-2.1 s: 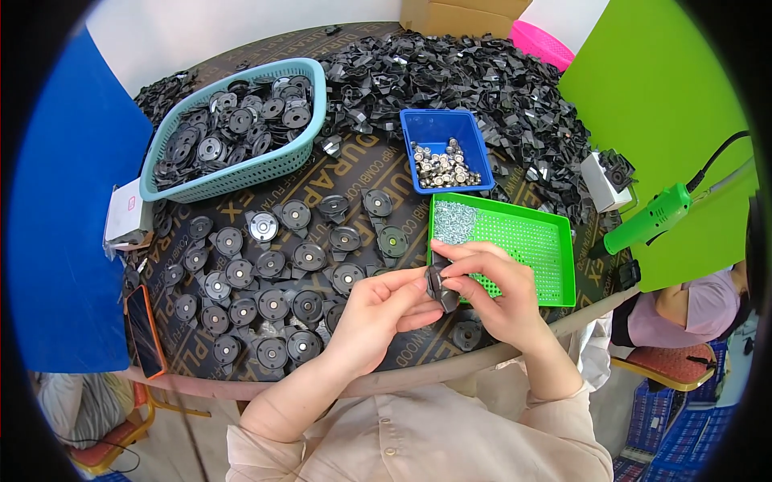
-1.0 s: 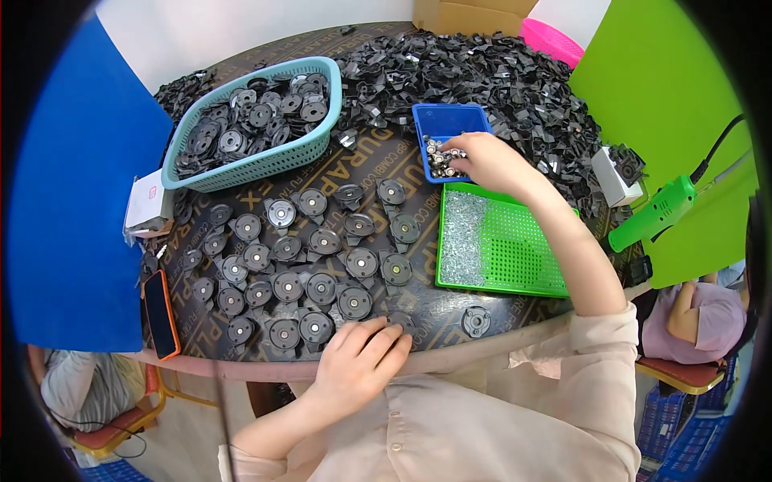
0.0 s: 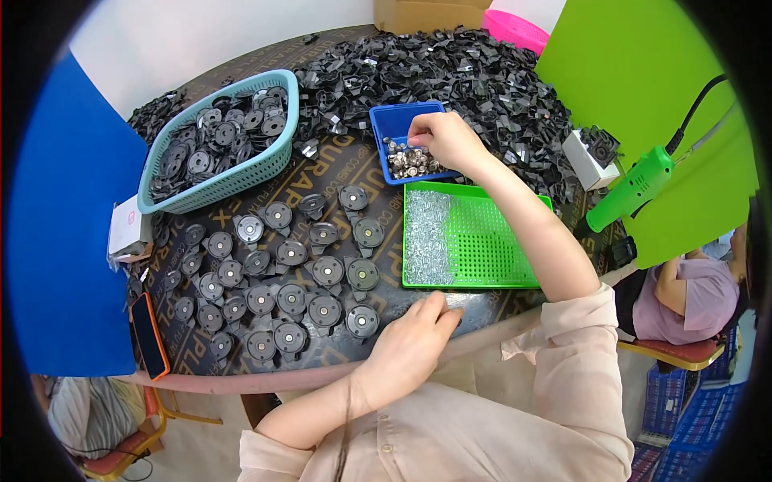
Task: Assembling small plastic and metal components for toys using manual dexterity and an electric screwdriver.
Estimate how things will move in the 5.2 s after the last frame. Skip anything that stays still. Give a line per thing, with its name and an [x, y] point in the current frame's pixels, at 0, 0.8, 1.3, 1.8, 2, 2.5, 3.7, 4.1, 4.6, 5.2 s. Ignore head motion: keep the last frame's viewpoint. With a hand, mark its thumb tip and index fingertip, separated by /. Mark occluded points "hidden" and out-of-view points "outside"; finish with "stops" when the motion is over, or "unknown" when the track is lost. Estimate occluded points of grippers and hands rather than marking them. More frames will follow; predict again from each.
green electric screwdriver: [631, 189] [631, 189] [631, 189] [631, 189] [631, 189] [631, 189] [631, 189] [631, 189] [631, 189] [649, 274]
round black plastic disc: [446, 313] [386, 236] [391, 237] [404, 240] [398, 243] [399, 251] [401, 255] [403, 256] [437, 323] [432, 329]
small silver metal stud: hidden [388, 235] [392, 236] [406, 239] [400, 242] hidden hidden hidden hidden hidden
black plastic clip: hidden hidden hidden [490, 159] [454, 178] [409, 263] [412, 266] [411, 280] hidden hidden
left hand: [442, 337]/[458, 302] [363, 231]/[380, 226] [365, 235]/[383, 232] [379, 236]/[396, 233] [376, 239]/[390, 236] [383, 247]/[398, 244] [386, 251]/[402, 247] [393, 257]/[401, 252] [429, 351]/[451, 338] [419, 353]/[440, 331]
right hand: [411, 146]/[413, 139] [407, 246]/[402, 235] [486, 157]/[471, 147] [490, 148]/[493, 144] [468, 176]/[471, 169] [415, 256]/[413, 245] [421, 254]/[417, 247] [421, 264]/[422, 253] [625, 224]/[658, 205] [628, 287]/[643, 228]

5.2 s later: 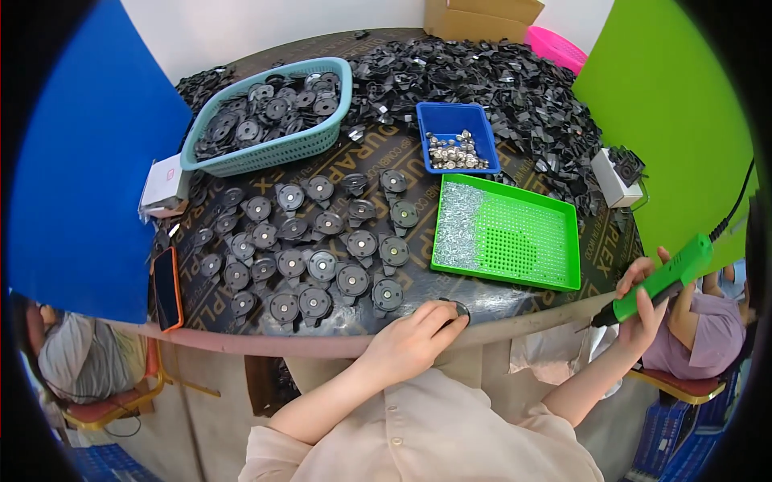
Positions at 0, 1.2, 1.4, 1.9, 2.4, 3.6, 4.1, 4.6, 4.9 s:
green electric screwdriver: [661, 281] [643, 212] [603, 173] [591, 174] [587, 173] [578, 280] [566, 283] [655, 262] [647, 264]
round black plastic disc: [454, 313] [456, 322] [459, 326] [459, 329] [457, 327] [469, 322] [468, 324] [465, 304] [468, 298]
left hand: [437, 337]/[461, 317] [438, 339]/[465, 326] [434, 344]/[466, 330] [446, 345]/[466, 330] [434, 346]/[461, 328] [464, 343]/[464, 324] [459, 342]/[464, 326] [469, 325]/[465, 308] [471, 318]/[467, 300]
right hand: [641, 294]/[659, 242] [626, 191]/[624, 186] [577, 153]/[576, 149] [565, 158]/[566, 154] [563, 160]/[563, 156] [558, 342]/[582, 308] [518, 359]/[546, 330] [652, 246]/[654, 242] [647, 256]/[645, 250]

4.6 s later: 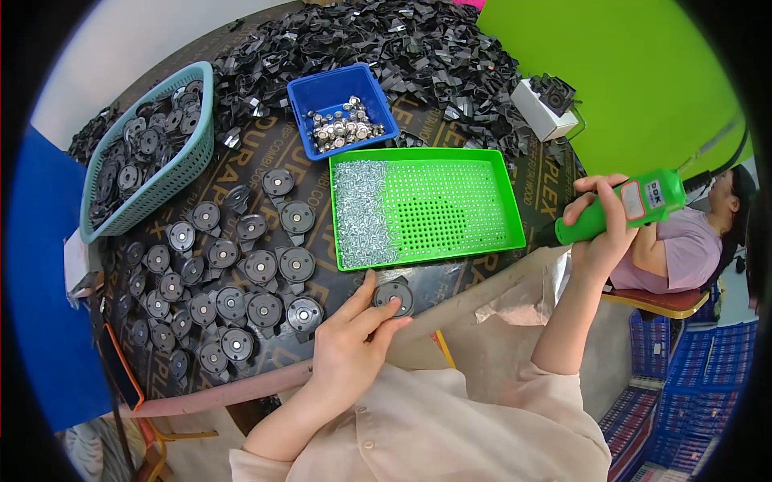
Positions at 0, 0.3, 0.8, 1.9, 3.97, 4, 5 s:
green electric screwdriver: [618, 208] [611, 220] [621, 238] [626, 252] [573, 319] [581, 322] [618, 286]
round black plastic disc: [393, 299] [394, 291] [435, 277] [425, 318] stops
left hand: [404, 320]/[395, 303] [405, 313]/[394, 294] [437, 294]/[434, 282] [428, 341]/[429, 322] [413, 336]/[416, 318] stops
right hand: [608, 184]/[608, 179] [605, 200]/[601, 192] [604, 216]/[602, 212] [626, 239]/[621, 203] [528, 337]/[545, 296] [545, 338]/[559, 296] [611, 270]/[610, 233]

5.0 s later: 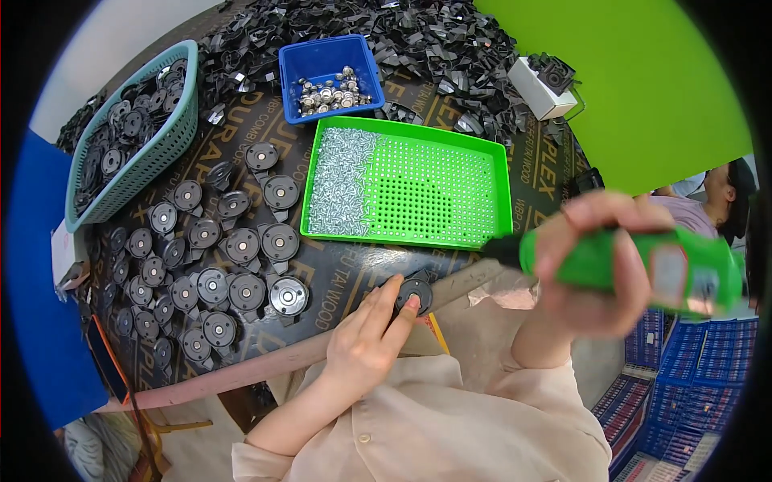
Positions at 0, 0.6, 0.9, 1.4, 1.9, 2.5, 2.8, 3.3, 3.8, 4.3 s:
green electric screwdriver: [627, 265] [585, 197] [585, 196] [592, 332] [564, 325] [621, 322] [622, 301] [599, 197] [587, 195] [588, 192]
black plastic disc with clip: [288, 295] [288, 295] [288, 295] [288, 295] [288, 295] [288, 295] [288, 295] [341, 307] [390, 307] [396, 306]
round black plastic disc: [414, 296] [412, 297] [413, 297] [416, 296] [412, 295] [357, 358] hidden hidden hidden hidden
left hand: [406, 316]/[407, 300] [411, 315]/[408, 302] [413, 314]/[409, 302] [414, 318]/[409, 301] [414, 316]/[407, 301] [351, 379]/[346, 364] [273, 411]/[259, 387] [326, 345]/[334, 312] [387, 337]/[397, 316] [400, 327]/[398, 307]
right hand: [619, 247]/[618, 208] [558, 174]/[551, 155] [556, 173]/[548, 154] [594, 338]/[601, 283] [520, 339]/[535, 287] [642, 328]/[651, 279] [641, 297]/[641, 256] [588, 171]/[586, 153] [564, 166]/[566, 151] [568, 165]/[561, 144]

